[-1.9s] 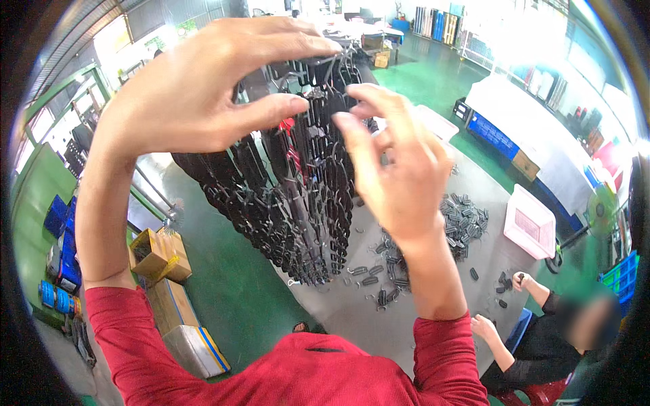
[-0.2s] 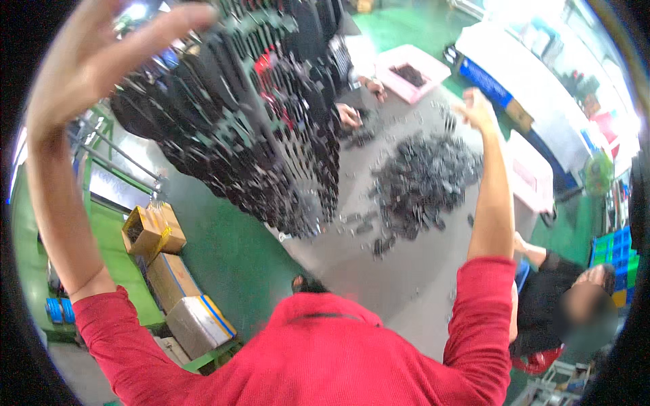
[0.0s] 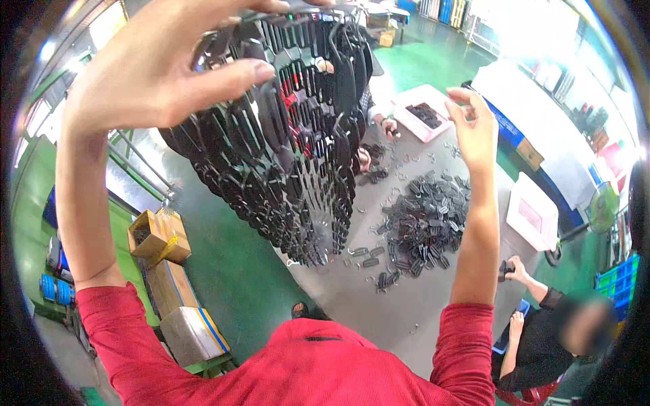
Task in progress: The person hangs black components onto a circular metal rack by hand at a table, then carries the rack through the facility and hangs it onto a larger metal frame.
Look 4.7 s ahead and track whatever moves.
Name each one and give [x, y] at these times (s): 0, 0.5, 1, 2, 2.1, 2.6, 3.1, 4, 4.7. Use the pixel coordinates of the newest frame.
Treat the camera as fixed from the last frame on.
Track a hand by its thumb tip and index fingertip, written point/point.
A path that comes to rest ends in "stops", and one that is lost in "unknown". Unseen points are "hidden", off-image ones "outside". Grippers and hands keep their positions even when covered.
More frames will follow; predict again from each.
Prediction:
circular metal rack with central pole: [284, 137] [273, 144] [271, 151] [274, 150] [274, 146] [293, 152] [277, 147] [278, 173] [272, 175]
chain of hooked black components: hidden [328, 102] [351, 118] [349, 142] [352, 153] [449, 166] hidden hidden hidden
chain of hooked black components: hidden hidden hidden hidden hidden hidden hidden [339, 162] [410, 183]
left hand: [267, 48]/outside [251, 52]/[315, 11] [256, 47]/[349, 15] [254, 45]/[356, 17] [259, 44]/[341, 9] [208, 38]/[272, 2] [267, 33]/[342, 3] [260, 26]/[325, 10] [230, 23]/[307, 5]
right hand: [449, 103]/[453, 93] [332, 44]/[332, 47] [364, 45]/[348, 61] [356, 75]/[343, 74] [369, 87]/[352, 87] [477, 110]/[472, 108] [436, 116]/[440, 104] [353, 56]/[337, 55] [434, 140]/[432, 133]

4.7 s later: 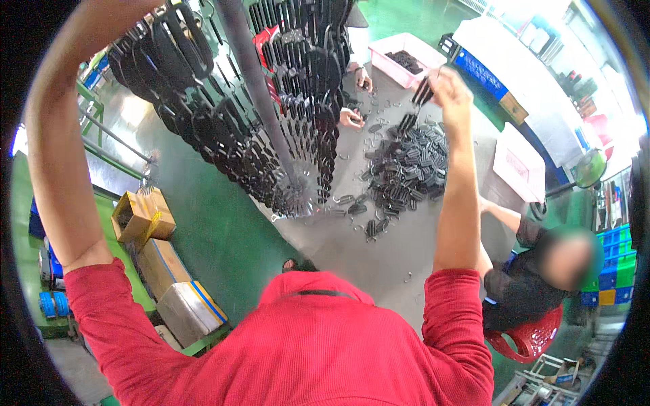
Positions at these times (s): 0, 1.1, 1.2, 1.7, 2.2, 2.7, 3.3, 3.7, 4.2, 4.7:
circular metal rack with central pole: [259, 101] [236, 72] [239, 72] [239, 66] [236, 70] [238, 65] [239, 61] [248, 71] [246, 80] [238, 75]
chain of hooked black components: hidden [333, 71] [337, 72] [429, 124] hidden hidden hidden hidden hidden hidden
chain of hooked black components: hidden hidden hidden hidden hidden [338, 67] [435, 137] hidden hidden hidden
chain of hooked black components: hidden hidden hidden hidden hidden hidden hidden hidden [349, 92] [429, 130]
right hand: [432, 80]/[429, 73] outside outside [449, 75]/[449, 73] [384, 22]/[403, 6] outside [442, 105]/[445, 97] [396, 32]/[410, 12] outside [438, 92]/[442, 86]

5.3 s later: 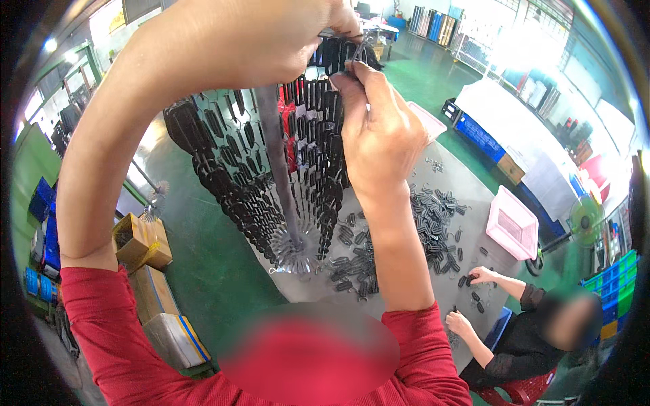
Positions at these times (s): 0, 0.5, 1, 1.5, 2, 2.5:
circular metal rack with central pole: [276, 152] [268, 151] [257, 145] [277, 148] [277, 148] [271, 157]
chain of hooked black components: [338, 157] [338, 163] [410, 187] hidden hidden hidden
chain of hooked black components: hidden hidden hidden hidden [341, 159] [405, 187]
left hand: [312, 38]/[354, 33] [294, 35]/[351, 29] [280, 34]/[340, 23] [307, 37]/[362, 24] [318, 40]/[355, 33] [307, 39]/[351, 28]
right hand: [351, 82]/[358, 68] [362, 81]/[351, 81] [444, 127]/[436, 125] [422, 148]/[428, 138] [353, 81]/[360, 69] [441, 125]/[434, 124]

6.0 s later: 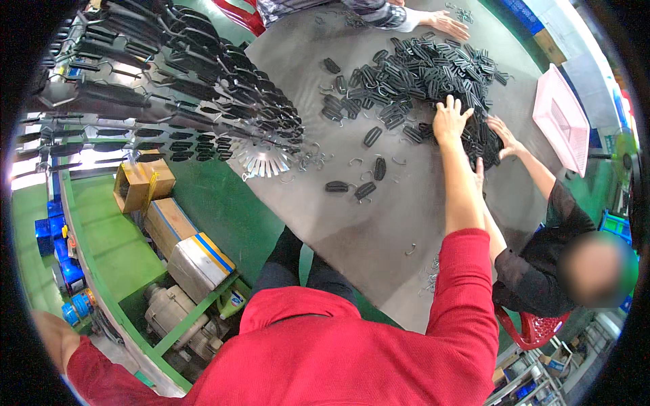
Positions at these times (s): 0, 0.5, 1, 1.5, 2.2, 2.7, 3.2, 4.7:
right hand: [438, 111]/[439, 105] [362, 168]/[353, 155] [411, 88]/[419, 56] unknown

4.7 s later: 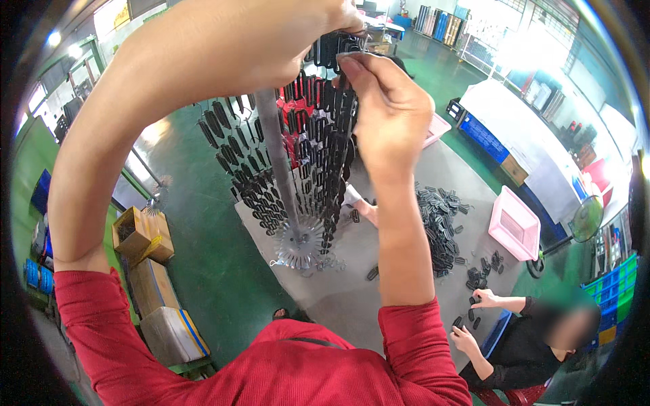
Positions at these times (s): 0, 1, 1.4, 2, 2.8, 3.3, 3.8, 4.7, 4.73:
chain of hooked black components: hidden hidden [351, 157] [434, 199] hidden hidden hidden hidden hidden
left hand: [292, 42]/[338, 27] [321, 55]/[355, 21] [331, 60]/[368, 27] [284, 46]/[364, 15] [315, 49]/[364, 30] [324, 56]/[374, 21] [307, 50]/[349, 35] [318, 43]/[356, 29] [322, 37]/[359, 28]
right hand: [345, 66]/[347, 57] [425, 129]/[437, 116] [360, 70]/[370, 59] [454, 163]/[460, 159] [424, 91]/[406, 91] [441, 153]/[453, 144] [362, 75]/[359, 67] [384, 101]/[396, 82] [368, 93]/[382, 71]

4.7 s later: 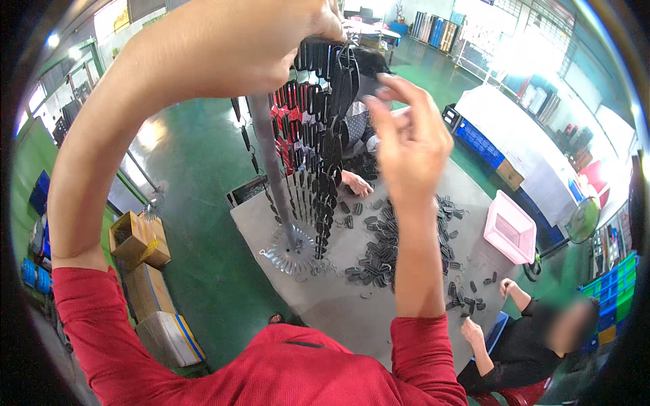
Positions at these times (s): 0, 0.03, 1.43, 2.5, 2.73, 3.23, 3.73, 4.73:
chain of hooked black components: hidden hidden hidden hidden [332, 150] [333, 162] [388, 184] hidden
left hand: [315, 42]/[352, 31] [318, 37]/[355, 29] [304, 48]/[335, 41] [297, 48]/[331, 25] [309, 42]/[331, 36] [272, 52]/[302, 50] [314, 46]/[347, 47] [281, 45]/[332, 40]
right hand: [379, 102]/[391, 83] [364, 93]/[377, 72] [340, 81]/[352, 59] [438, 160]/[452, 145] [350, 101]/[368, 75] [342, 71]/[333, 77] [428, 103]/[411, 106] [350, 69]/[341, 66]

